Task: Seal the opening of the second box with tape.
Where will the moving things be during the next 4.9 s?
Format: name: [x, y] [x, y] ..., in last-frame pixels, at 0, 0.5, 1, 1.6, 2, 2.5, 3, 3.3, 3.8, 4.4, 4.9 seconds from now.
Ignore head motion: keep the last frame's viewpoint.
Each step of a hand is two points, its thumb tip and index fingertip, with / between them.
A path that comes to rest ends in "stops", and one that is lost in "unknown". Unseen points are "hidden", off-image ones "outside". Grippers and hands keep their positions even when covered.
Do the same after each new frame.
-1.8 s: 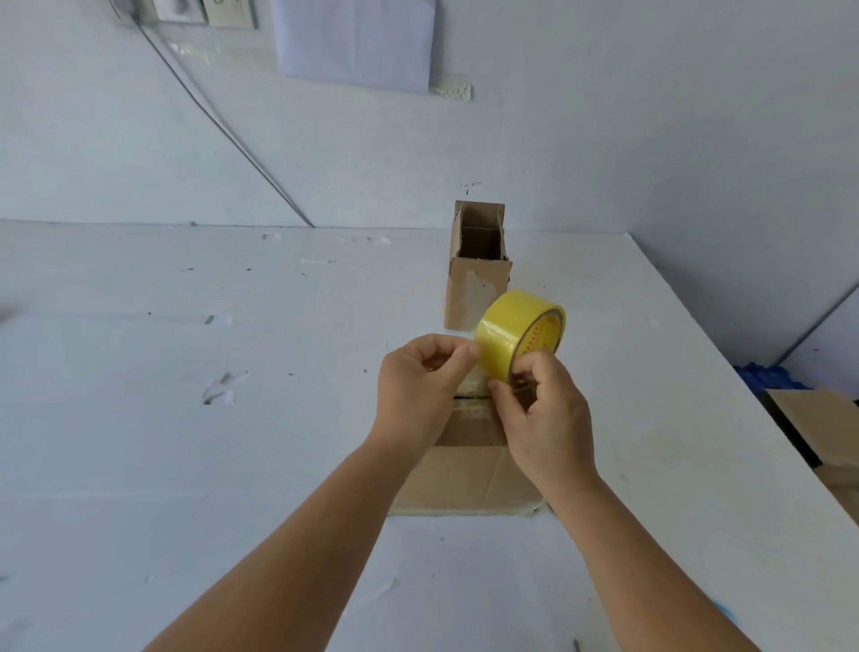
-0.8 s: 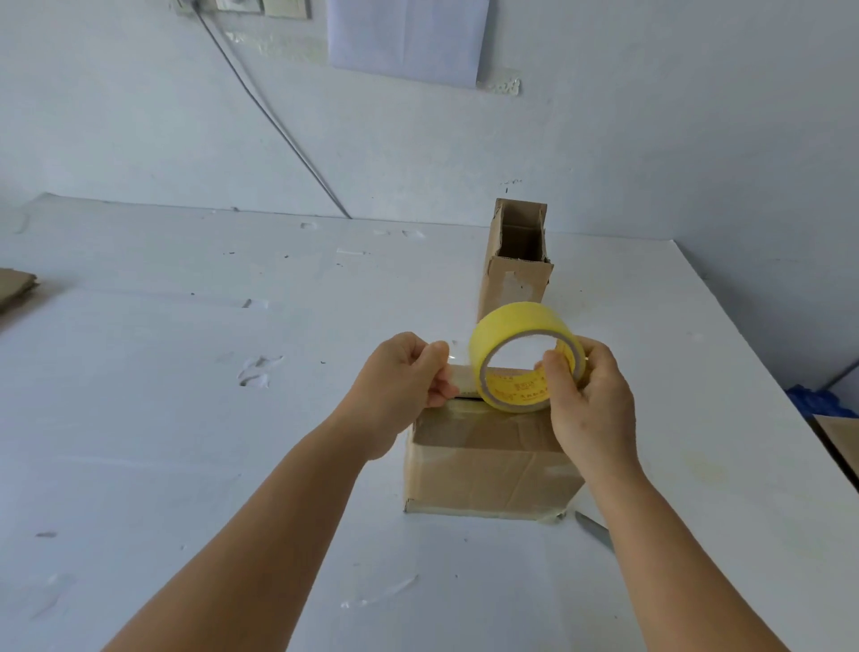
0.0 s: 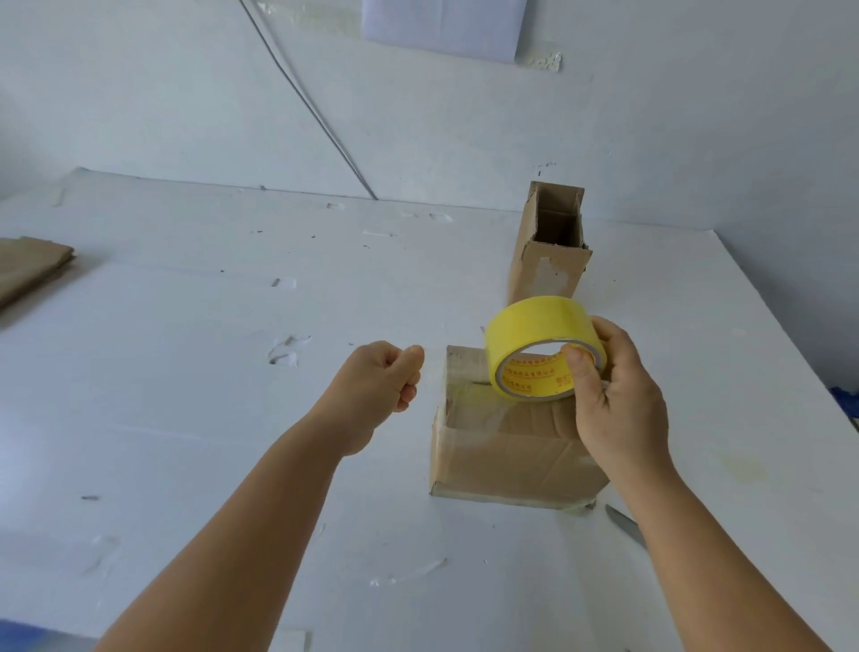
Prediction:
yellow tape roll: [544, 350] [530, 352] [534, 348] [651, 368] [704, 403] [699, 417] [700, 441] [688, 445] [685, 446] [724, 466] [729, 473]
brown cardboard box: [517, 433] [517, 433] [519, 431] [524, 429] [526, 428] [529, 431] [530, 434] [530, 434] [495, 417] [491, 423] [505, 433]
left hand: [417, 346]/[414, 373] [436, 376]/[430, 405] [505, 414]/[451, 324] [523, 445]/[482, 322] [525, 450]/[496, 328] [528, 457]/[500, 331] [532, 466]/[505, 336] [530, 457]/[506, 337] [671, 472]/[654, 369] [666, 477]/[671, 372] [651, 418]/[712, 398]
right hand: [575, 347]/[579, 318] [560, 353]/[565, 315] [559, 349]/[566, 318] [665, 352]/[647, 313] [650, 347]/[655, 358] [644, 363]/[653, 372] [640, 390]/[648, 400] [629, 391]/[638, 403] [640, 387]/[640, 400] [691, 438]/[693, 438] [698, 440]/[696, 437]

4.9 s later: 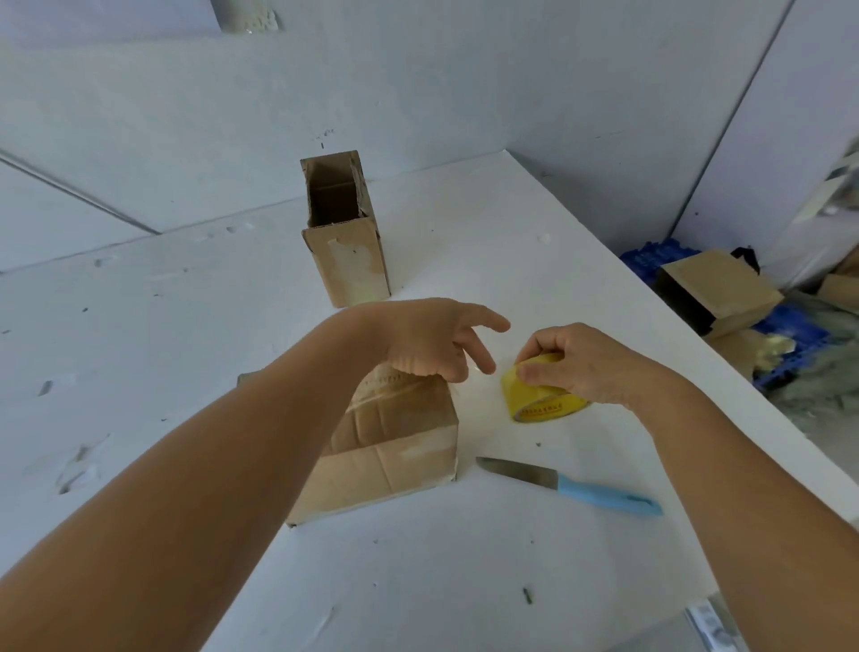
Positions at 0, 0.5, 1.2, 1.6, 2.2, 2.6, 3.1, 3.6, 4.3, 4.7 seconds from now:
yellow tape roll: [545, 389] [490, 389] [496, 389] [488, 394] [501, 391] [499, 397] [498, 388] [541, 360] [552, 400] [565, 395]
brown cardboard box: [365, 437] [365, 442] [367, 444] [366, 438] [372, 451] stops
knife with blue handle: [569, 485] [569, 485] [595, 458] [546, 416] [541, 484] [570, 517] [630, 585] stops
left hand: [457, 375]/[507, 328] [457, 350]/[502, 329] [460, 360]/[497, 334] [460, 364]/[499, 329] [461, 359]/[495, 313] [466, 362]/[498, 311] [467, 366]/[498, 301] [460, 372]/[497, 290] [449, 361]/[494, 282] [432, 367]/[490, 276]
right hand: [512, 370]/[512, 367] [530, 454]/[540, 414] [581, 442]/[578, 453] [548, 399]/[514, 361] [536, 463]/[516, 444] [508, 413]/[528, 391] [502, 382]/[512, 366] [548, 359]/[547, 333] [533, 359]/[524, 385] [473, 360]/[473, 394]

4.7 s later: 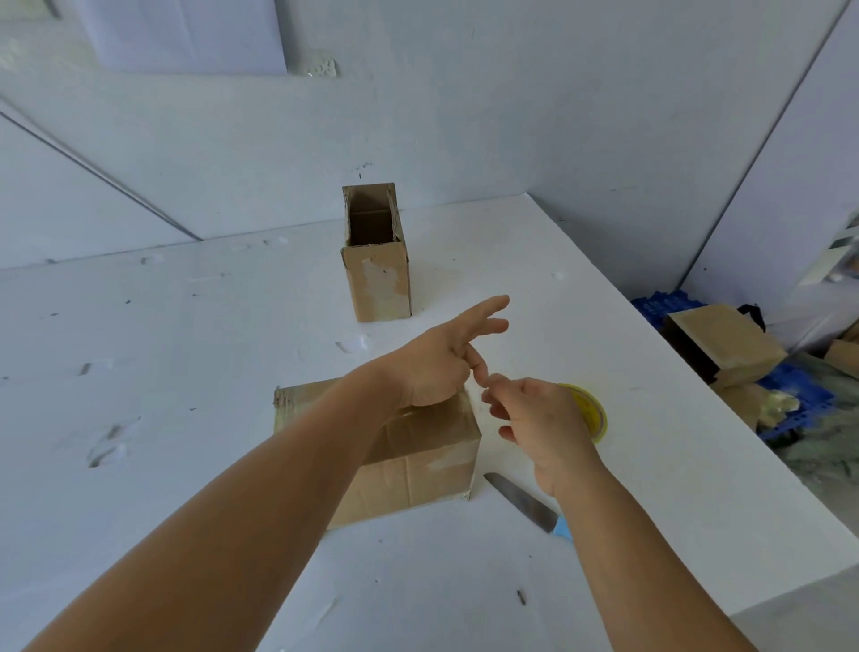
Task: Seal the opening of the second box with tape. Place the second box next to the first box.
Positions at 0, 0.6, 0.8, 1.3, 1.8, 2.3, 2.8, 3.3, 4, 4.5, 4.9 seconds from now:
brown cardboard box: [388, 448] [377, 438] [373, 439] [383, 439] [378, 436] [278, 328] [303, 310] [326, 274] [332, 266] [324, 264] [324, 264]
left hand: [451, 375]/[509, 299] [406, 396]/[408, 389] [405, 406]/[408, 383] [306, 426]/[285, 376] [297, 435]/[282, 393] [159, 389]/[194, 353] [245, 351]/[248, 320] [284, 342]/[288, 305] [288, 326]/[293, 290] [269, 385]/[263, 345] [134, 507]/[115, 452]
right hand: [488, 372]/[485, 405] [461, 399]/[477, 429] [464, 429]/[484, 445] [450, 397]/[447, 371] [443, 402]/[438, 465] [298, 365]/[318, 315] [314, 335]/[320, 296] [333, 334]/[343, 297] [329, 333]/[344, 293] [301, 381]/[312, 338] [193, 488]/[194, 432]

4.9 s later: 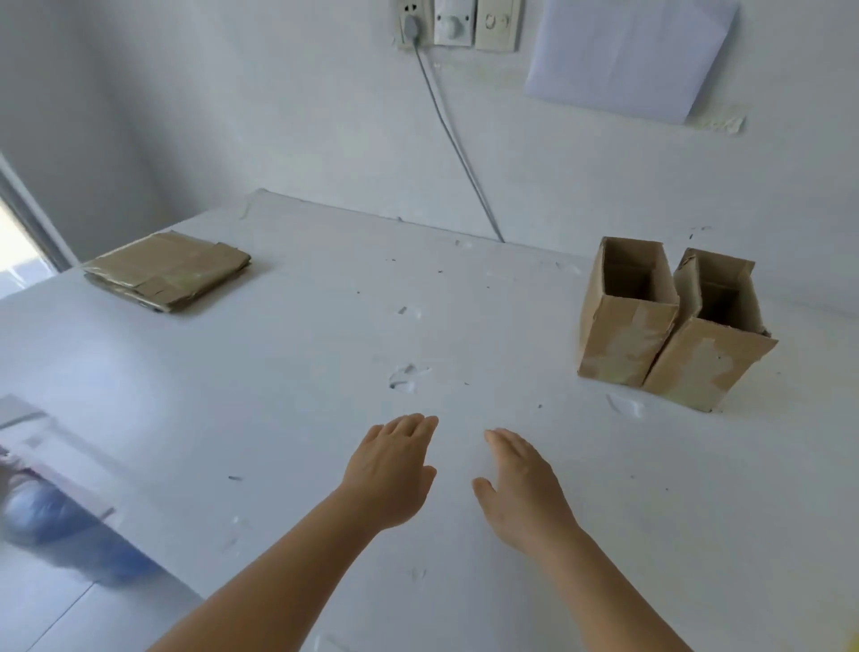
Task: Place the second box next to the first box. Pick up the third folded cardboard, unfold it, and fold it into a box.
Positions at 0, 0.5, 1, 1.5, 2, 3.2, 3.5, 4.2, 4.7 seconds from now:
brown cardboard box: [168, 263] [168, 263] [168, 263] [168, 263] [168, 263] [178, 285] [211, 334] [366, 508] [560, 516]
left hand: [436, 452]/[437, 400] [170, 465]/[180, 412] [25, 419]/[36, 373] [35, 321]/[40, 293] [82, 267]/[89, 252] [118, 285]/[133, 263] [145, 333]/[166, 306] [283, 479]/[315, 432] [467, 481]/[486, 437]
right hand: [477, 466]/[489, 417] [225, 458]/[253, 408] [98, 413]/[129, 373] [114, 322]/[139, 298] [137, 291]/[166, 273] [170, 315]/[213, 302] [197, 377]/[248, 363] [345, 635]/[425, 636] [600, 646]/outside

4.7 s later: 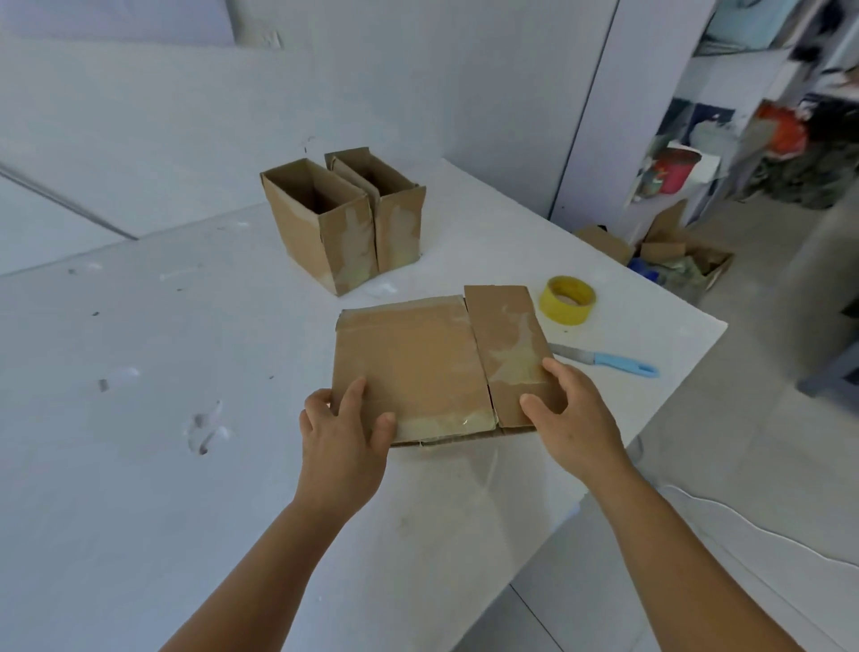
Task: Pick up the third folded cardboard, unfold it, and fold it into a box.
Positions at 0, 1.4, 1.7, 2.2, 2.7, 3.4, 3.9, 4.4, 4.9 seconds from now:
brown cardboard box: [446, 367] [518, 265] [540, 273] [532, 292] [522, 303] [526, 296] [520, 303] [514, 318] [518, 326]
left hand: [385, 412]/[358, 376] [471, 281]/[453, 267] [455, 258]/[485, 249] [531, 312]/[476, 285] [493, 304]/[495, 306] [488, 304]/[482, 288] [483, 303]/[458, 265] [523, 304]/[472, 278] [531, 331]/[487, 272]
right hand: [526, 390]/[544, 354] [574, 231]/[541, 215] [596, 206]/[543, 218] [573, 249]/[535, 237] [546, 276]/[568, 286] [542, 259]/[532, 235] [525, 267]/[506, 231] [528, 285]/[501, 276] [527, 300]/[502, 282]

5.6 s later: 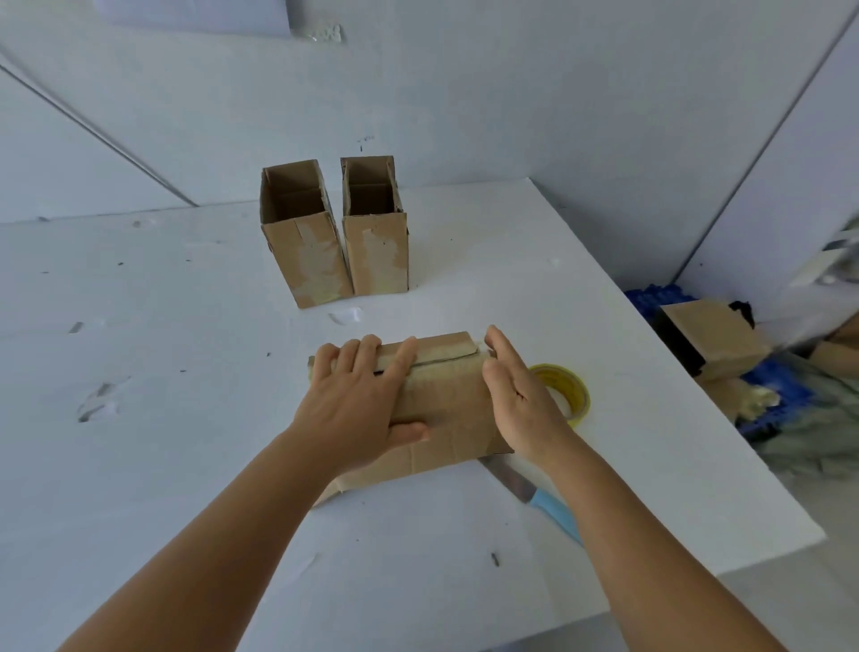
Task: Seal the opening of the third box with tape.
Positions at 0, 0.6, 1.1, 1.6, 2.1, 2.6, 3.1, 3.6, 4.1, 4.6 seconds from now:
yellow tape roll: [558, 395] [551, 397] [500, 319] [427, 320] [406, 319] [420, 308] [405, 340] [369, 358] [366, 350] [387, 349]
brown cardboard box: [413, 410] [415, 418] [414, 420] [403, 424] stops
left hand: [432, 425]/[409, 341] [430, 438]/[404, 357] [431, 445]/[405, 364] [419, 382]/[361, 302] [367, 319]/[377, 329] [364, 330]/[368, 350] [327, 351]/[329, 380] [295, 368]/[298, 399] [263, 367]/[267, 401] [248, 377]/[250, 408]
right hand: [487, 356]/[488, 322] [563, 425]/[537, 417] [498, 348]/[497, 351] [434, 359]/[436, 345] [419, 356]/[428, 337] [433, 329]/[462, 288] [435, 326]/[433, 314] [385, 366]/[403, 342] [394, 351]/[407, 327] [417, 333]/[434, 319]

